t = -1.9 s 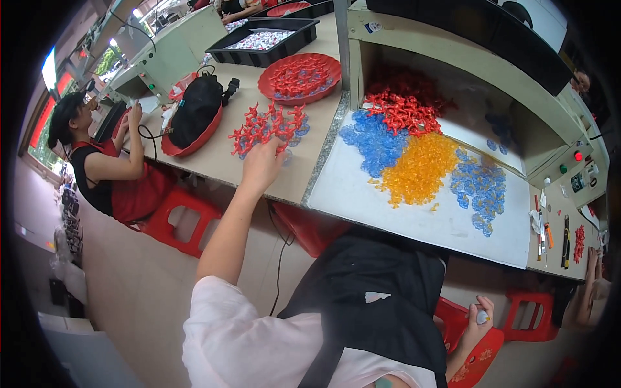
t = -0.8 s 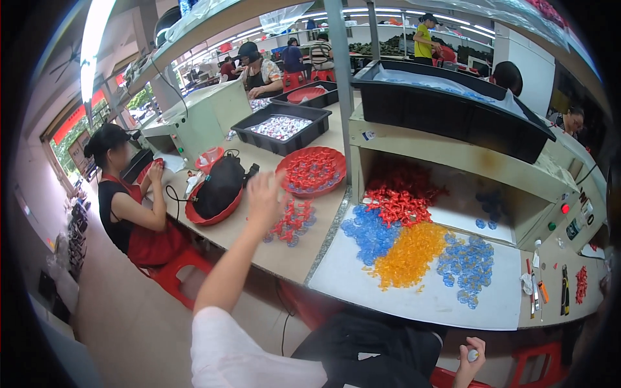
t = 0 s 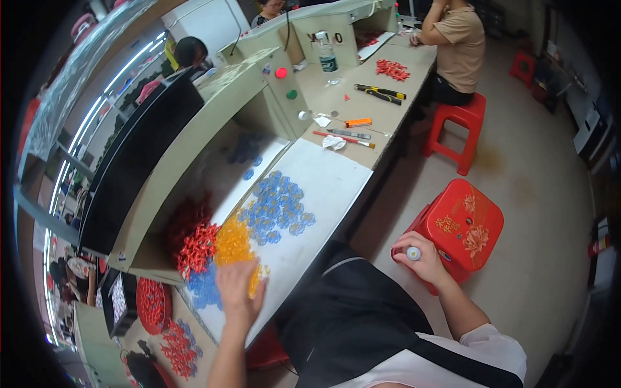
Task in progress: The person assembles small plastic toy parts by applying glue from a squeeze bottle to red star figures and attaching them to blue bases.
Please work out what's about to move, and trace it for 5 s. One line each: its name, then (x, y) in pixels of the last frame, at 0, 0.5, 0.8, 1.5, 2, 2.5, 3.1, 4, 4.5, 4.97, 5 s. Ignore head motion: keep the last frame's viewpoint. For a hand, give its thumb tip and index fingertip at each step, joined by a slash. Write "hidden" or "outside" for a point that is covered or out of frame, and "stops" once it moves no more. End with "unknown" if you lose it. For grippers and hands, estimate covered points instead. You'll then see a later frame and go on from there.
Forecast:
glue squeeze bottle with yellow nozzle: (413, 253) (374, 225) (356, 207) (349, 179) (391, 157) (417, 108) (414, 84) (394, 71) (384, 60) (390, 69) (393, 69)
large bunch of red plastic figures: (392, 70) (392, 70) (392, 70) (392, 70) (392, 70) (392, 70) (392, 70) (382, 75) (389, 80) (385, 86) (386, 86)
left hand: (261, 282)/(253, 262) (312, 284)/(307, 271) (320, 277)/(315, 265) (327, 271)/(326, 260) (328, 260)/(329, 251) (328, 255)/(329, 246) (370, 138)/(371, 119) (392, 91)/(381, 76) (373, 92)/(371, 82) (373, 99)/(367, 87) (376, 96)/(368, 84)
right hand: (398, 256)/(397, 247) (360, 229)/(357, 216) (344, 212)/(340, 201) (336, 183)/(336, 179) (379, 159)/(379, 153) (408, 109)/(408, 105) (408, 85)/(409, 80) (390, 74)/(389, 69) (381, 67)/(378, 61) (388, 75)/(385, 69) (390, 75)/(387, 70)

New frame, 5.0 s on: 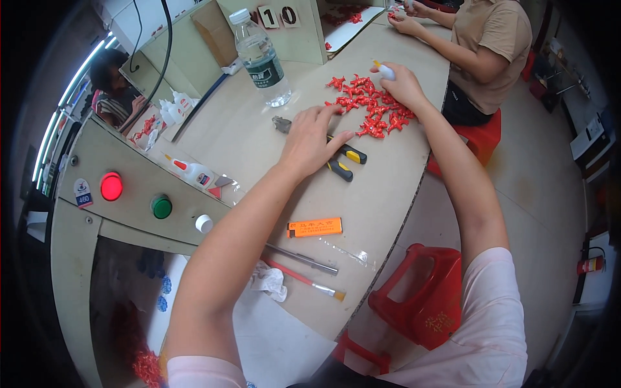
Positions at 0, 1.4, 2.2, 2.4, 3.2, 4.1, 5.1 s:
glue squeeze bottle with yellow nozzle: (386, 72) (313, 135) (160, 303) (248, 229) (346, 74) (336, 115) (437, 146)
yellow and black pliers: (337, 154) (337, 154) (337, 154) (337, 154) (316, 142) (85, 136) (57, 172)
large bunch of red plastic figures: (371, 104) (266, 154) hidden hidden hidden hidden hidden
small bunch of red plastic figures: hidden hidden (337, 116) (337, 116) (347, 91) (378, 116) (411, 143)
left hand: (353, 138)/(337, 107) (267, 158)/(260, 149) (143, 323)/(135, 311) (189, 322)/(180, 311) (332, 159)/(345, 148) (72, 168)/(88, 120) (385, 124)/(377, 113)
right hand: (380, 83)/(374, 72) (287, 127)/(285, 121) (153, 306)/(152, 299) (228, 230)/(228, 223) (343, 85)/(329, 76) (338, 118)/(335, 107) (417, 144)/(410, 135)

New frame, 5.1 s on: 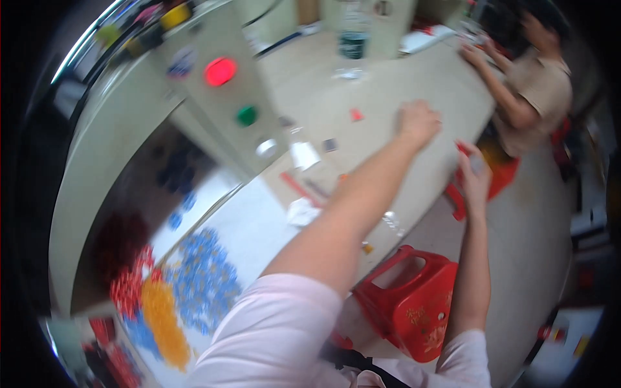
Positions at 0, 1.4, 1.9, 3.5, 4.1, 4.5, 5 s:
glue squeeze bottle with yellow nozzle: (476, 163) (166, 257) (275, 379) outside outside stops
red plastic toy figure: hidden hidden (107, 294) (222, 382) stops
left hand: (438, 130)/(435, 119) (116, 281)/(112, 273) (113, 301)/(108, 292) outside/(218, 377) unknown
right hand: (462, 155)/(459, 146) (157, 264)/(153, 250) (257, 372)/(251, 363) outside outside stops

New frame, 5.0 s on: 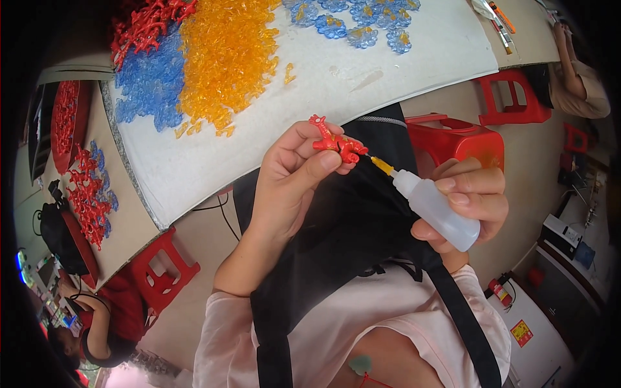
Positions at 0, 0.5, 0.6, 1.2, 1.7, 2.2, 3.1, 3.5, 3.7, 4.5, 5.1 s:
glue squeeze bottle with yellow nozzle: (437, 210) (443, 181) (471, 147) (423, 22) (445, 39) (461, 79) (472, 142) (481, 154) (486, 158) (459, 177) (449, 182)
red plastic toy figure: (339, 143) (311, 129) (298, 125) (308, 123) (319, 130) (323, 130) (356, 134) (368, 142) (372, 144) (379, 150) (373, 145)
translucent blue toy base: hidden hidden hidden (406, 4) (420, 25) (439, 59) (440, 137) (450, 165) (450, 173) (413, 171) (407, 163)
left hand: (331, 152)/(334, 126) (305, 141)/(308, 116) (294, 137)/(297, 112) (305, 136)/(303, 115) (316, 141)/(313, 120) (321, 142)/(319, 121) (347, 140)/(352, 121) (364, 150)/(369, 126) (367, 154)/(372, 132) (374, 159)/(379, 144) (375, 159)/(373, 143)
right hand: (406, 235)/(453, 197) (418, 191)/(466, 170) (445, 150)/(486, 130) (421, 26)/(407, 4) (435, 41)/(424, 23) (443, 78)/(443, 53) (433, 143)/(443, 119) (447, 175)/(445, 140) (454, 179)/(453, 152) (416, 175)/(412, 153) (410, 171)/(404, 150)

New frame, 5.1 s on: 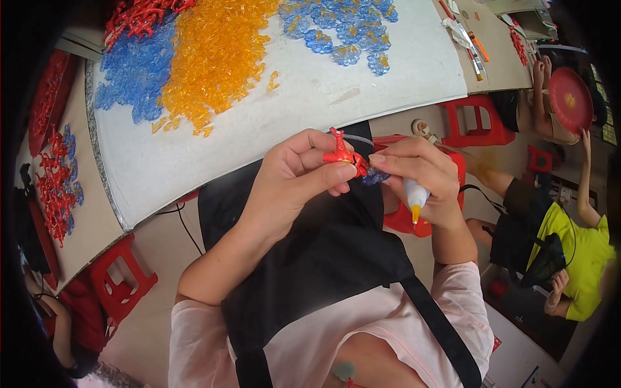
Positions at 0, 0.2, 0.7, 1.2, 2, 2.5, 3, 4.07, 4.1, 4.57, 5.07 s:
glue squeeze bottle with yellow nozzle: (415, 192) (414, 204) (412, 206) (416, 202) (414, 207) (409, 215) (409, 211) (403, 209) stops
red plastic toy figure: (345, 156) (346, 160) (347, 160) (349, 159) (351, 163) (354, 168) (357, 168) (351, 166) stops
translucent blue toy base: (376, 175) (374, 184) (374, 186) (375, 185) (373, 188) (373, 196) (375, 196) (367, 193) stops
left hand: (347, 169)/(345, 155) (347, 169)/(343, 156) (349, 169)/(347, 158) (347, 165)/(348, 158) (352, 170)/(350, 162) (358, 176)/(357, 168) (365, 177)/(361, 168) (356, 182)/(357, 164) stops
right hand: (378, 182)/(375, 162) (379, 186)/(376, 167) (382, 185)/(375, 170) (384, 188)/(381, 171) (391, 190)/(383, 175) (392, 194)/(383, 182) (390, 195)/(384, 183) (385, 193)/(378, 181) stops

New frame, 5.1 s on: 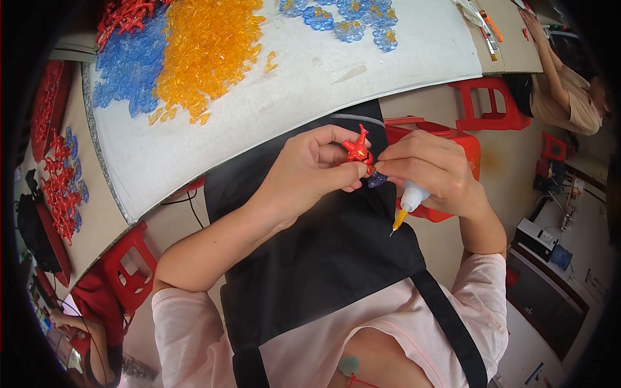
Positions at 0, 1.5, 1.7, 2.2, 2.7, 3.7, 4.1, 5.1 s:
glue squeeze bottle with yellow nozzle: (414, 196) (423, 159) (417, 177) (416, 178) (456, 113) (458, 25) stops
red plastic toy figure: (358, 149) (347, 141) (352, 142) (353, 140) (337, 115) (314, 71) (439, 79) (510, 54)
translucent blue toy base: (376, 178) (375, 155) (377, 170) (374, 168) (363, 118) (329, 79) (446, 95) (501, 56)
slim metal utility knife: (483, 25) (483, 25) (483, 25) (483, 25) (483, 25) (496, 21) (477, 15) (505, 97)
left hand: (363, 167)/(365, 148) (350, 163)/(348, 120) (354, 164)/(356, 122) (358, 160)/(361, 124) (345, 130)/(342, 98) (323, 95)/(321, 54) (435, 103)/(452, 62) (503, 61)/(511, 49)
right hand: (394, 177)/(389, 165) (382, 162)/(387, 135) (378, 170)/(378, 147) (380, 170)/(378, 155) (420, 109)/(446, 79) (487, 26)/(487, 20) (481, 25)/(479, 18) (491, 108)/(493, 100)

